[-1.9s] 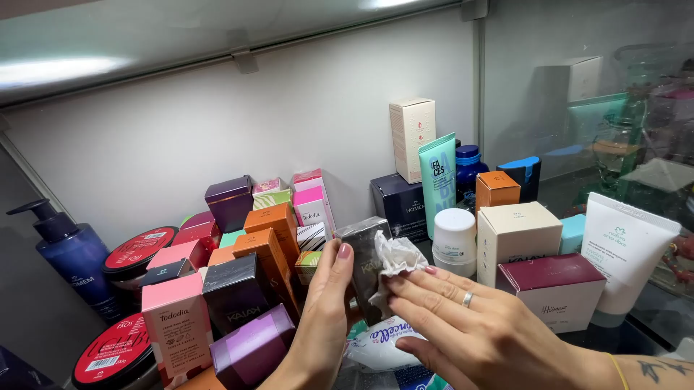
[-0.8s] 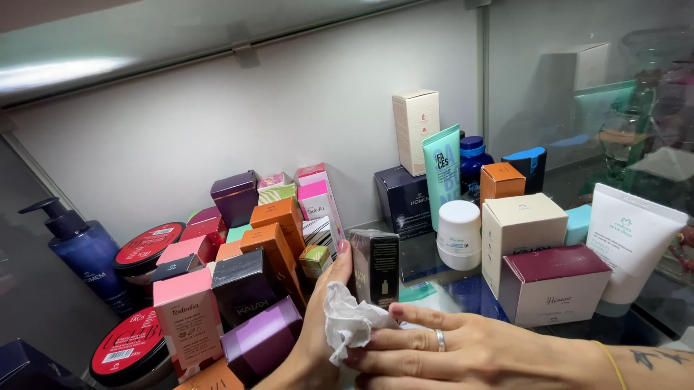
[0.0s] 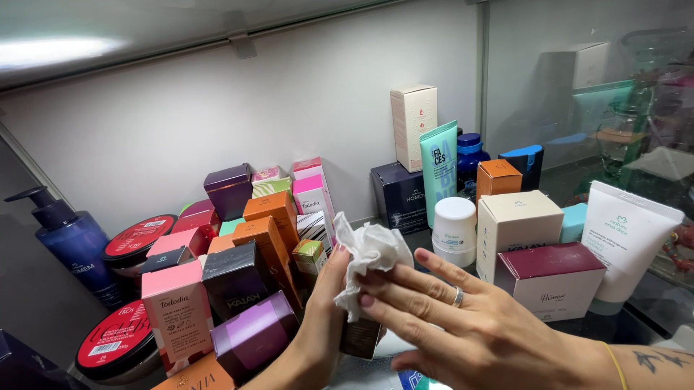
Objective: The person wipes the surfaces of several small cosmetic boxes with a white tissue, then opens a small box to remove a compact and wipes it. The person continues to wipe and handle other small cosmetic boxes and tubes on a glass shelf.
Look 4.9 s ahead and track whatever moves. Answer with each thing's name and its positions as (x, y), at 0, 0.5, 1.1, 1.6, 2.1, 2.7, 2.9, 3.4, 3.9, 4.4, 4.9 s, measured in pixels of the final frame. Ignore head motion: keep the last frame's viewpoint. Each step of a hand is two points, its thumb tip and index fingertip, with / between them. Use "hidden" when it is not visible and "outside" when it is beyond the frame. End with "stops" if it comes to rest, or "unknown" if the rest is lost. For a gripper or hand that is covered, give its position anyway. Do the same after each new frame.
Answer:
dark cellophane-wrapped perfume box: (363, 314) (390, 305) (393, 303) (368, 286) (348, 259) (354, 269) (341, 264) (354, 250) (333, 258) (379, 254) (398, 235)
crumpled white tissue: (369, 255) (376, 244) (389, 243) (384, 237) (366, 261) (387, 240) (383, 264) (345, 303) (378, 276) (453, 337) (434, 355)
left hand: (348, 244)/(387, 256) (427, 334)/(407, 243) (416, 326)/(408, 257) (337, 242)/(395, 238) (308, 224)/(385, 223) (323, 225)/(383, 217) (311, 220)/(385, 220) (316, 223)/(391, 244) (309, 222)/(357, 223) (361, 233)/(347, 211) (424, 240)/(372, 226)
right hand: (394, 361)/(369, 303) (415, 325)/(396, 255) (413, 324)/(399, 258) (396, 372)/(375, 291) (396, 365)/(375, 312) (406, 382)/(390, 282) (430, 360)/(381, 314) (410, 358)/(361, 359) (421, 363)/(389, 337) (453, 368)/(456, 342) outside/(406, 362)

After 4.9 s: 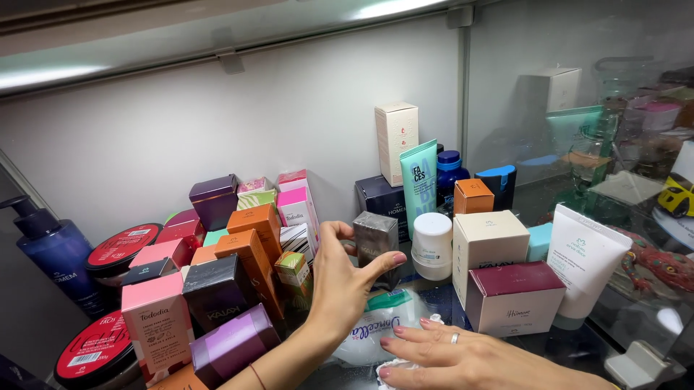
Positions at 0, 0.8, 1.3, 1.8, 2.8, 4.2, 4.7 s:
dark cellophane-wrapped perfume box: (377, 247) (386, 225) stops
crumpled white tissue: (407, 366) (406, 363) (400, 360) (401, 360) (403, 360) (376, 280) (356, 297)
two-tone purple box: (235, 346) (235, 346) (235, 346) (241, 342) (251, 336) (357, 303) (334, 282)
left hand: (402, 253)/(353, 238) (388, 252)/(386, 255) (370, 294)/(391, 274) (314, 284)/(293, 273) (288, 348)/(246, 321) (345, 270)/(366, 283) (312, 250)/(350, 253)
right hand: outside/(380, 373) outside/(383, 375) outside/(386, 378) outside/(379, 368) outside/(378, 372) (396, 321)/(373, 298) (374, 361)/(340, 343)

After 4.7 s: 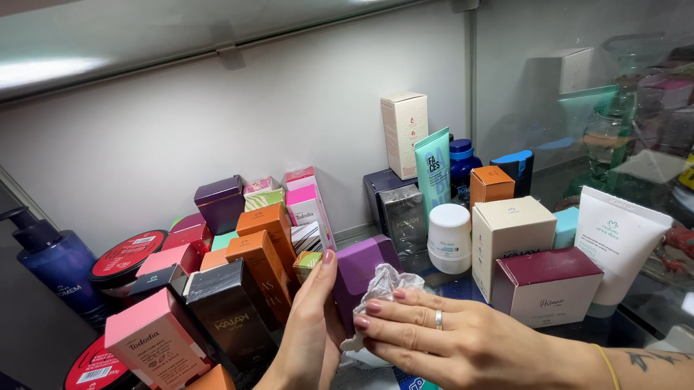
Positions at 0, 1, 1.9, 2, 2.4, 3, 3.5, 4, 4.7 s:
crumpled white tissue: (382, 295) (399, 254) (398, 274) (397, 278) (397, 286) (375, 287) (377, 312) (400, 297) (384, 303)
two-tone purple box: (363, 280) (366, 283) (343, 268) (340, 264) (361, 275) (358, 303) (374, 294) (346, 284) (352, 298)
left hand: (331, 248)/(369, 250) (396, 297)/(375, 273) (335, 266)/(338, 232) (325, 256)/(337, 232) (324, 259)/(344, 265) (311, 254)/(388, 243) (316, 251)/(398, 268) (285, 238)/(388, 244) (324, 262)/(371, 257)
right hand: (406, 362)/(368, 345) (454, 286)/(413, 257) (442, 310)/(406, 275) (441, 310)/(405, 277) (428, 325)/(399, 285) (401, 334)/(378, 288) outside/(353, 367) outside/(379, 368) (428, 389)/(392, 316)

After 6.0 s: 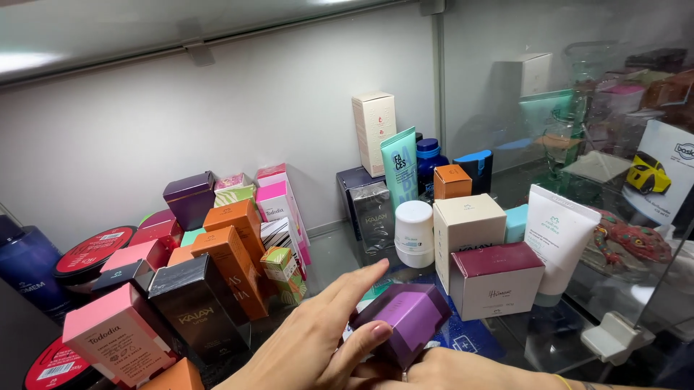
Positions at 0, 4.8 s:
two-tone purple box: (403, 321) (520, 308)
left hand: (386, 323)/(386, 262) (270, 282)/(300, 275)
right hand: outside outside/(359, 387)

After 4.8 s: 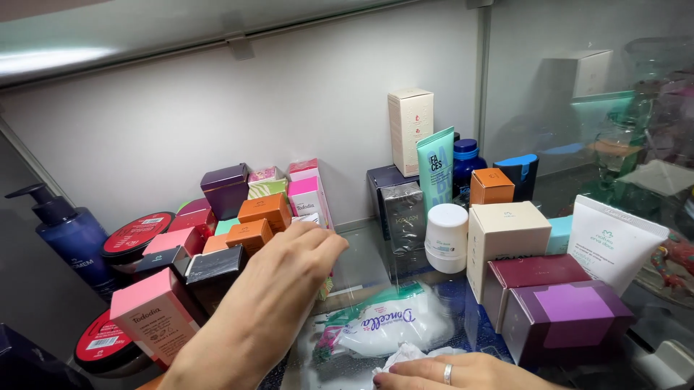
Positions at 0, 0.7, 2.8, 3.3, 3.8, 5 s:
crumpled white tissue: (412, 362) (353, 360) (360, 360) stops
small green patterned box: (326, 286) hidden (366, 297) (364, 298) (367, 295) (368, 305)
left hand: (299, 274)/(330, 269) (288, 302)/(344, 288) (370, 321)/(376, 254) (368, 323)/(375, 256) (376, 316)/(380, 281) (373, 321)/(378, 289)
right hand: outside/(383, 387) (382, 388)/(352, 360) unknown

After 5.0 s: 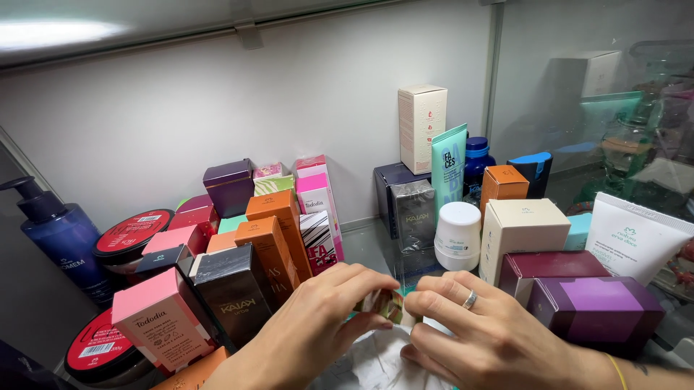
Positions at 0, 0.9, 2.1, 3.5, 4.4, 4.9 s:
crumpled white tissue: (385, 363) (385, 363) (385, 363) (385, 363) (401, 267) (396, 239)
small green patterned box: (385, 304) (396, 294) (372, 286) (375, 266) (375, 301) (386, 303)
left hand: (390, 322)/(394, 288) (386, 306)/(387, 285) (372, 292)/(400, 271) (378, 279)/(380, 269) (386, 273)/(411, 266) (378, 259)/(409, 247)
right hand: (397, 340)/(434, 337) (417, 322)/(418, 322) (407, 340)/(390, 296) (415, 340)/(407, 291) (418, 303)/(390, 289) (397, 313)/(386, 257)

